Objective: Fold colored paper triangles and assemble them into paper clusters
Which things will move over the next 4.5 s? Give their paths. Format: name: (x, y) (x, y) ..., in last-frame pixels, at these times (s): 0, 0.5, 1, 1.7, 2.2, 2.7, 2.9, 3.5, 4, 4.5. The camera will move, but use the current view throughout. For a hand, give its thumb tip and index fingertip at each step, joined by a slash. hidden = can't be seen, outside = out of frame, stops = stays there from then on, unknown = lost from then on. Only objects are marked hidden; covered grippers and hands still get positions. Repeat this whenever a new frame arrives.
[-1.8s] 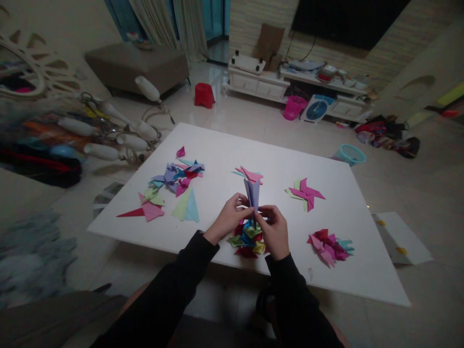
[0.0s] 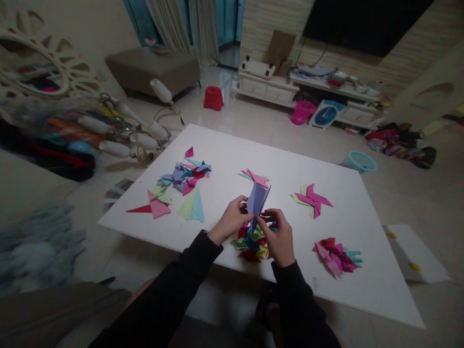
right hand: (259, 217)/(263, 214) (258, 217)/(264, 214) (259, 217)/(263, 213) (273, 214)/(296, 195) (266, 216)/(270, 201) (265, 216)/(276, 199) (265, 216)/(276, 199) (266, 217)/(279, 196) (265, 217)/(284, 196) (261, 218)/(265, 205)

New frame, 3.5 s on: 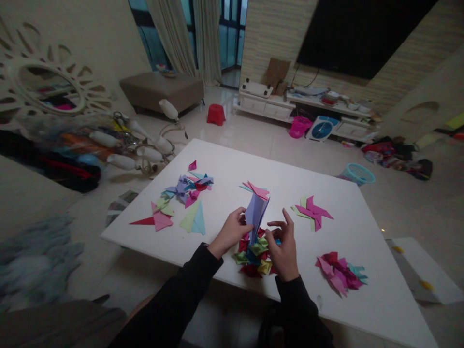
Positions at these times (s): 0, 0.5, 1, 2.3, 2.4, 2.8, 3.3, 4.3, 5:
left hand: (255, 228)/(251, 217) (255, 228)/(251, 217) (254, 228)/(252, 218) (256, 230)/(254, 219) (256, 229)/(254, 218) (256, 229)/(253, 218) (255, 228)/(251, 218) (263, 233)/(257, 222) (265, 235)/(254, 222)
right hand: (266, 230)/(279, 210) (266, 230)/(283, 209) (262, 231)/(265, 218) (263, 231)/(266, 219) (262, 231)/(265, 220) (263, 230)/(268, 216) (263, 229)/(264, 222) (265, 228)/(266, 227) (262, 226)/(263, 229)

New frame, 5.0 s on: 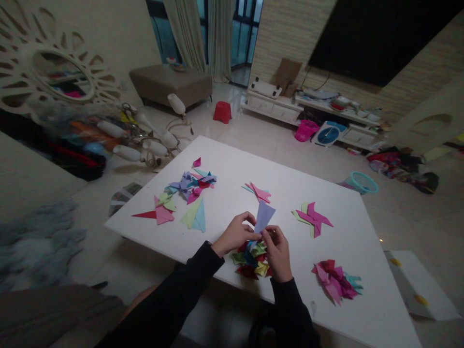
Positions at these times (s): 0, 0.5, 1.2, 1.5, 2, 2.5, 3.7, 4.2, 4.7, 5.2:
lavender folded paper triangle: (264, 217) (267, 218) (264, 214) (263, 230) (262, 221) (261, 192) stops
light blue folded paper triangle: (199, 219) (199, 219) (199, 219) (199, 219) (199, 219) (199, 219) (199, 219) (213, 221) (228, 224) (245, 226)
left hand: (265, 239)/(255, 225) (264, 238)/(257, 226) (258, 235)/(252, 221) (260, 250)/(254, 229) (244, 237)/(241, 221) (231, 225)/(230, 214) (236, 219)/(239, 216) unknown
right hand: (263, 229)/(263, 232) (262, 231)/(266, 234) (262, 236)/(261, 232) (263, 242)/(261, 238) (261, 230)/(255, 226) (266, 193)/(266, 194) (230, 212)/(228, 200) unknown

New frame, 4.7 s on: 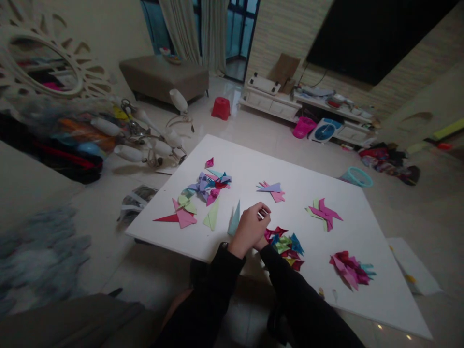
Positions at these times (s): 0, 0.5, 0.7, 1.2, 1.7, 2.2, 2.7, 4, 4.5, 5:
light blue folded paper triangle: (253, 222) (271, 225) (275, 224) (274, 228) (271, 225) (273, 224) (274, 224) (275, 226) stops
left hand: (268, 217)/(271, 215) (264, 210)/(265, 208) (277, 209)/(276, 211) (287, 213)/(280, 213) (283, 212)/(274, 211) (290, 221)/(280, 215) (291, 221)/(282, 217) (293, 224)/(284, 220) (292, 223)/(284, 218) (294, 225)/(286, 221)

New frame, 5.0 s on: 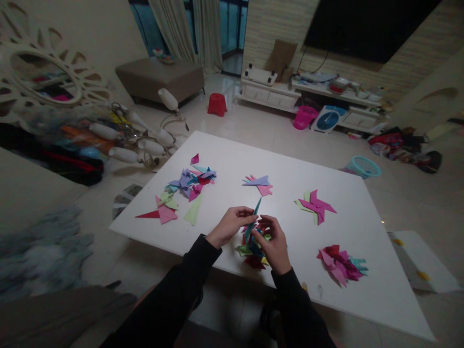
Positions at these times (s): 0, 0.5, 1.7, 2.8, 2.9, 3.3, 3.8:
light blue folded paper triangle: (252, 221) (257, 227) (249, 227) (271, 210) (268, 207) (272, 215) (268, 188)
left hand: (260, 218)/(257, 215) (262, 219)/(259, 215) (262, 222)/(260, 218) (269, 230)/(266, 223) (266, 228)/(263, 223) (265, 227)/(262, 227) (244, 215)/(246, 212)
right hand: (254, 230)/(260, 218) (264, 226)/(269, 218) (263, 233)/(258, 221) (269, 223)/(273, 222) (273, 224)/(277, 217) (274, 225)/(268, 222) (268, 187)/(266, 188)

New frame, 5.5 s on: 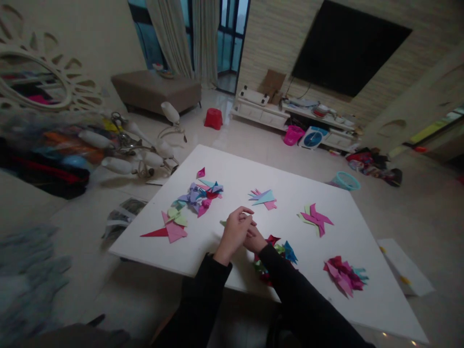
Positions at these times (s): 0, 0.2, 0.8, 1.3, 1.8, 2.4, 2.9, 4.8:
light green folded paper triangle: (225, 223) (275, 233) (299, 228) (298, 227) (300, 229) (303, 232) (293, 239) (261, 200)
left hand: (253, 217)/(253, 214) (262, 226)/(262, 223) (290, 248)/(287, 242) (296, 246)/(285, 241) (295, 240)/(289, 239) (294, 246)/(285, 238) (283, 241)/(284, 241) (261, 216)/(260, 214)
right hand: (243, 235)/(240, 225) (270, 241)/(273, 232) (291, 239)/(290, 237) (290, 240)/(294, 246) (294, 237)/(297, 237) (303, 242)/(303, 233) (295, 237)/(295, 240) (220, 224)/(222, 225)

